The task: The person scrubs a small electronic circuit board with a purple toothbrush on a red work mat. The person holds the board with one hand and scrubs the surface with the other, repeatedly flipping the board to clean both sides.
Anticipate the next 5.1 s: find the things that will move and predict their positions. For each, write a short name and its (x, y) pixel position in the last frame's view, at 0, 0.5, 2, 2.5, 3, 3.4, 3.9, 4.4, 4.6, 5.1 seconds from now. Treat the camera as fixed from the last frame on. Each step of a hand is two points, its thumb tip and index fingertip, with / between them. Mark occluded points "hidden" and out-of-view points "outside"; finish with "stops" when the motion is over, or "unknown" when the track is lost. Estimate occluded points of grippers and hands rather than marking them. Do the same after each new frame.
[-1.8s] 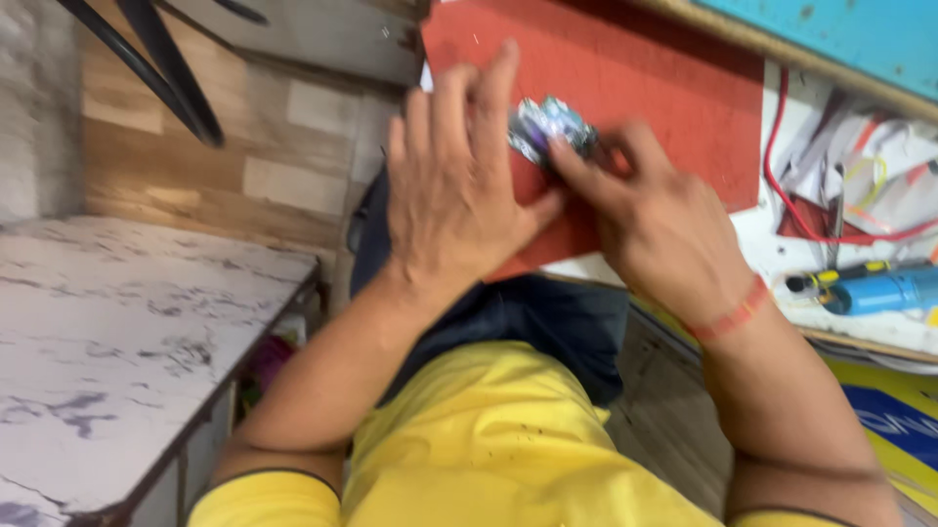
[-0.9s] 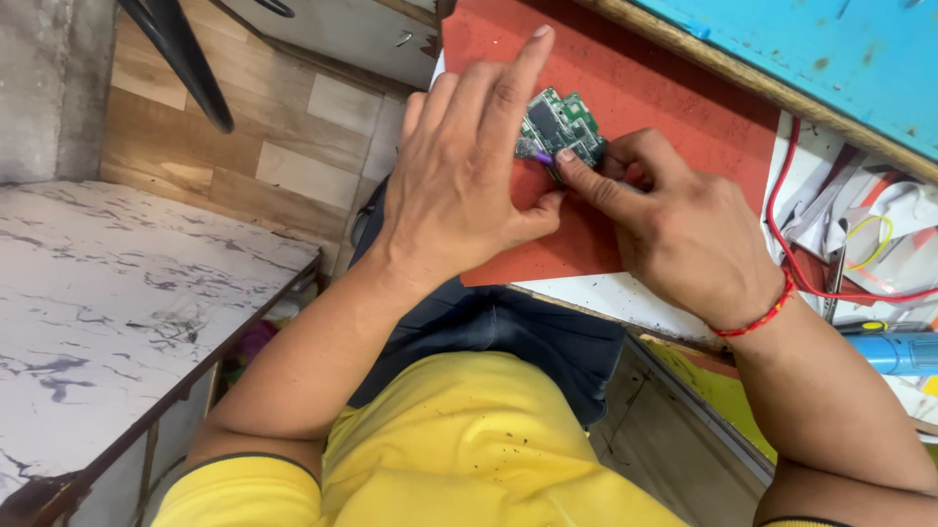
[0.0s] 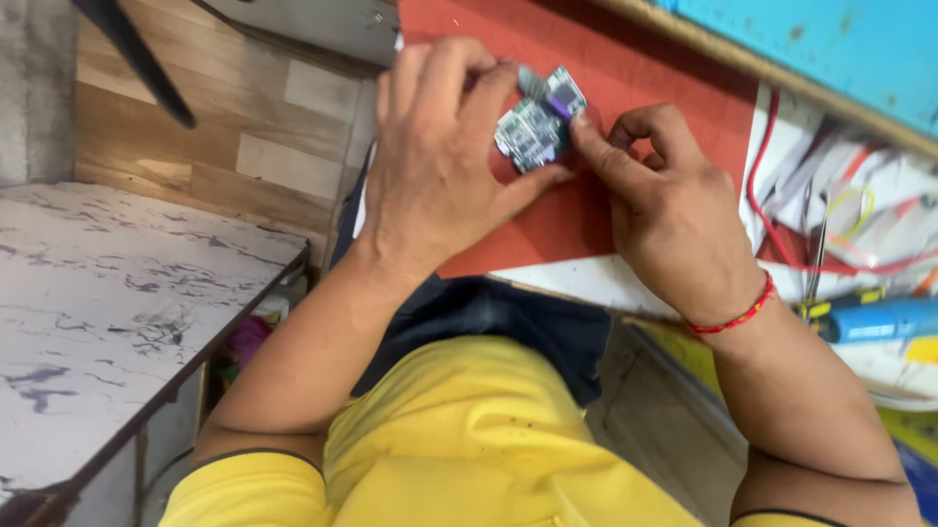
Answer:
small green circuit board: (538, 123) (551, 109) (562, 116) (559, 120) (550, 128) (563, 119) stops
purple toothbrush: (554, 104) (579, 128) (577, 120) (604, 96) (570, 126) (605, 95) (576, 92) (548, 155) (555, 147) (556, 138)
left hand: (555, 184)/(517, 94) (539, 156)/(505, 99) (541, 170)/(512, 118) (544, 172)/(513, 125) (541, 170)/(509, 120) (546, 171)/(517, 100) (551, 163)/(524, 114) (542, 168)/(518, 111) (541, 168)/(512, 117) (535, 167)/(506, 116)
right hand: (627, 191)/(582, 146) (637, 187)/(603, 130) (628, 206)/(604, 134) (630, 176)/(616, 113) (622, 202)/(598, 140) (636, 179)/(620, 122) (623, 182)/(599, 112) (620, 182)/(568, 138) (628, 194)/(582, 145) (624, 196)/(586, 142)

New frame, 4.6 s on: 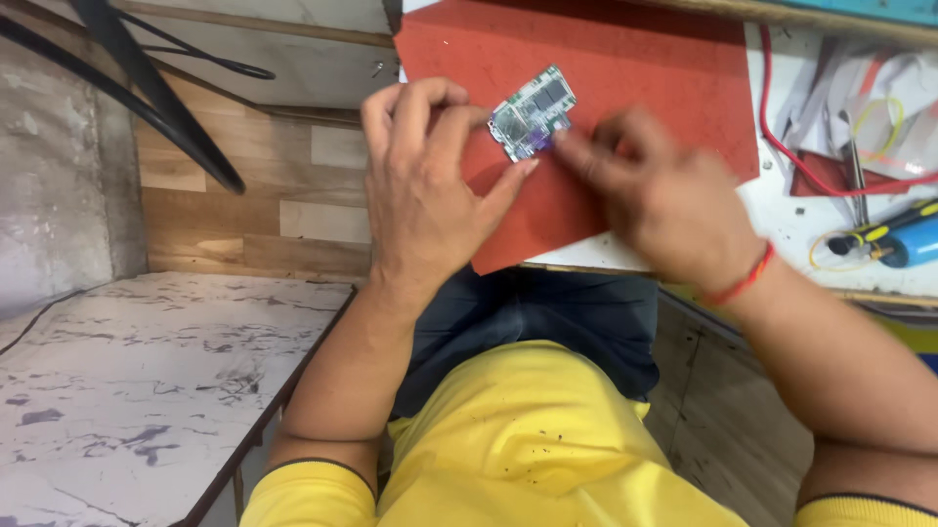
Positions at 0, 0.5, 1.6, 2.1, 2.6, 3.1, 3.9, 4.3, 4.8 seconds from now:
small green circuit board: (531, 114) (533, 109) (530, 103) (532, 106) (537, 120) (542, 99) (545, 99) (535, 108) (543, 89)
purple toothbrush: (536, 139) (537, 130) (516, 107) (570, 93) (571, 127) (573, 86) (538, 116) (571, 126) (533, 114)
left hand: (525, 162)/(486, 118) (519, 162)/(480, 119) (526, 169)/(473, 92) (527, 158)/(494, 111) (527, 158)/(500, 112) (531, 154)/(503, 107) (531, 152)/(499, 110) (530, 151)/(499, 101) (526, 153)/(491, 103)
right hand: (619, 172)/(561, 132) (616, 174)/(566, 128) (594, 179)/(545, 128) (634, 183)/(584, 118) (612, 168)/(572, 107) (633, 166)/(595, 116) (606, 166)/(557, 111) (632, 180)/(583, 112) (611, 177)/(556, 135)

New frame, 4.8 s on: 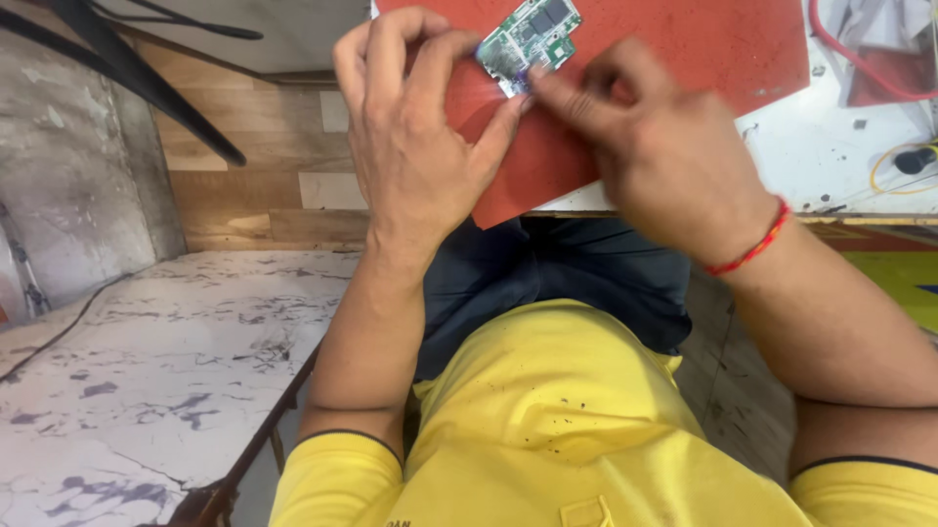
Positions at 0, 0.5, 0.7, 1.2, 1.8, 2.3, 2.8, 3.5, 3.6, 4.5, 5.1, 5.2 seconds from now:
small green circuit board: (528, 42) (527, 55) (524, 58) (520, 55) (509, 81) (513, 64) (507, 71) (506, 67) (505, 74) (506, 70) (507, 72) (506, 62)
purple toothbrush: (520, 73) (537, 81) (570, 77) (511, 87) (524, 50) (531, 83) (498, 110) (521, 41) (494, 117) (525, 58) (508, 95) (527, 35)
left hand: (515, 116)/(472, 62) (517, 122)/(472, 76) (519, 116)/(471, 78) (510, 120)/(466, 80) (502, 133)/(455, 66) (501, 124)/(464, 75) (496, 133)/(451, 76) (500, 133)/(452, 71) (497, 127)/(448, 60) (499, 132)/(442, 49) stops
right hand: (609, 137)/(546, 94) (629, 130)/(564, 85) (623, 134)/(566, 62) (606, 150)/(538, 104) (606, 65)/(529, 40) (626, 101)/(540, 70) (609, 131)/(528, 106) (611, 107)/(530, 68) (604, 123)/(520, 93) (619, 105)/(538, 58) (606, 109)/(535, 73) (616, 89)/(551, 47)

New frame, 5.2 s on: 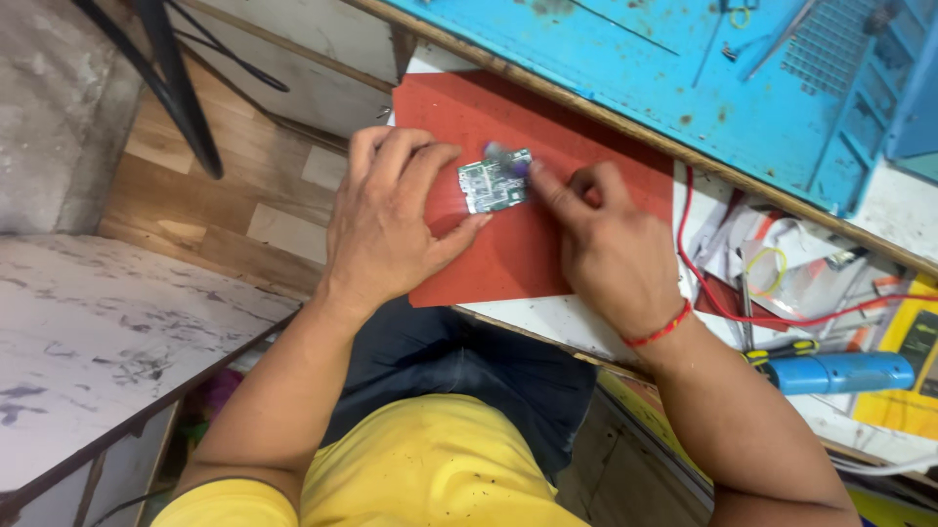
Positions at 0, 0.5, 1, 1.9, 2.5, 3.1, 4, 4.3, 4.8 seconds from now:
purple toothbrush: (516, 167) (515, 165) (510, 164) (504, 177) (478, 213) (512, 188) (485, 219) (524, 210) (512, 189)
left hand: (476, 223)/(452, 157) (475, 218)/(456, 165) (471, 218)/(443, 173) (469, 224)/(447, 167) (470, 224)/(451, 173) (473, 224)/(451, 155) (475, 224)/(458, 174) stops
right hand: (568, 228)/(530, 182) (565, 219)/(529, 175) (566, 220)/(520, 172) (561, 233)/(517, 185) (558, 245)/(505, 209) (569, 236)/(523, 196) (560, 247)/(502, 204) (581, 254)/(540, 210) (589, 236)/(540, 199)

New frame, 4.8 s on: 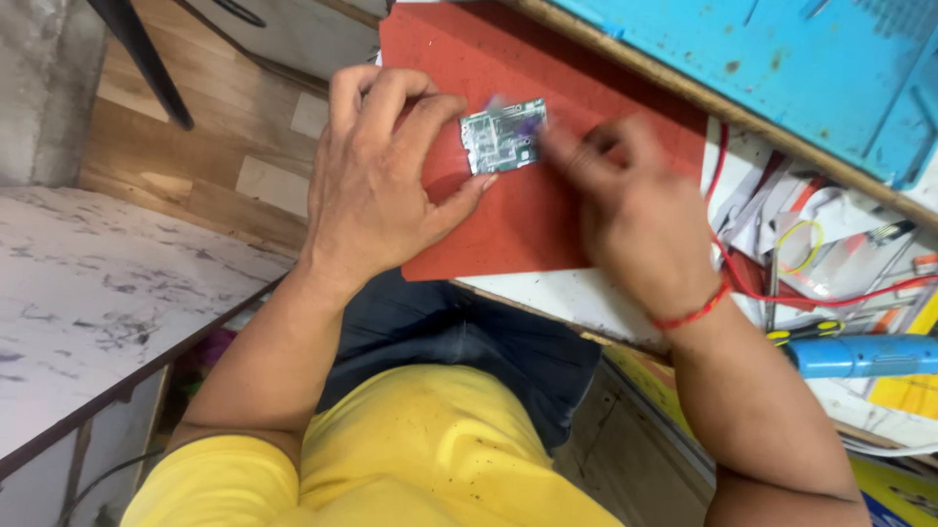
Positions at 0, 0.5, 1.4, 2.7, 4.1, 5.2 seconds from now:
small green circuit board: (503, 138) (509, 127) (514, 119) (532, 121) (516, 131) (526, 136)
purple toothbrush: (523, 126) (549, 88) (561, 98) (517, 153) (537, 144) (558, 140)
left hand: (477, 176)/(454, 105) (477, 173)/(460, 104) (483, 177)/(466, 122) (497, 173)/(482, 114) (492, 174)/(475, 118) (499, 177)/(482, 122)
right hand: (611, 181)/(556, 138) (604, 161)/(562, 102) (584, 187)/(572, 112) (583, 228)/(543, 155) (585, 224)/(563, 150) (589, 224)/(571, 132)

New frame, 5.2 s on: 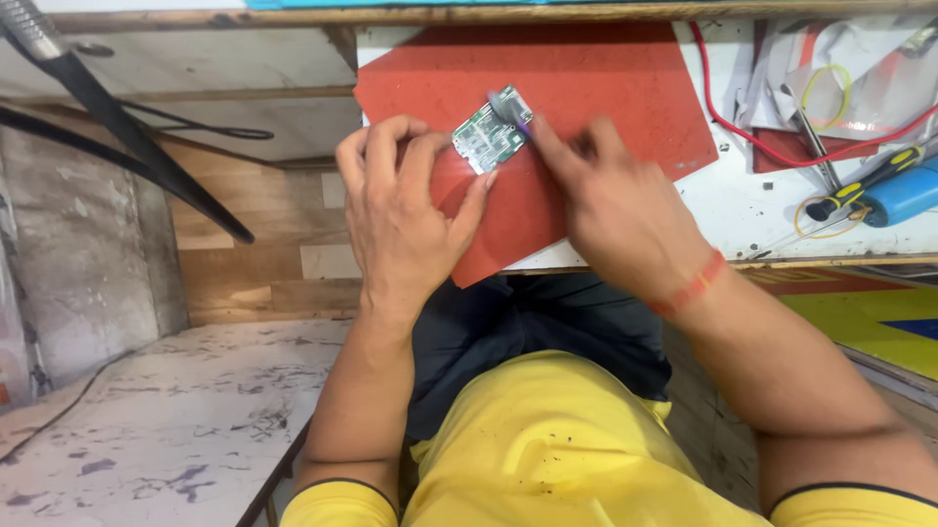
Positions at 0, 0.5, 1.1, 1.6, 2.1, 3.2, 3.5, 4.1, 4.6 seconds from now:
small green circuit board: (491, 132) (486, 123) (482, 129) (481, 116) (480, 128) (481, 121) (484, 129) (492, 119) (490, 122)
purple toothbrush: (520, 123) (487, 155) (497, 110) (502, 122) (469, 149) (499, 107) (475, 168) (525, 102) (507, 115)
left hand: (484, 178)/(447, 138) (483, 170)/(443, 127) (474, 181)/(435, 137) (468, 175)/(433, 134) (473, 174)/(429, 121) (470, 183)/(440, 137) (470, 175)/(434, 126) (474, 181)/(447, 140) (474, 183)/(443, 139)
right hand: (583, 184)/(529, 110) (574, 177)/(514, 143) (574, 129)/(509, 114) (580, 136)/(512, 117) (560, 145)/(493, 124) (578, 143)/(507, 112) (556, 153)/(491, 139) (577, 112)/(513, 87) (590, 152)/(529, 128)

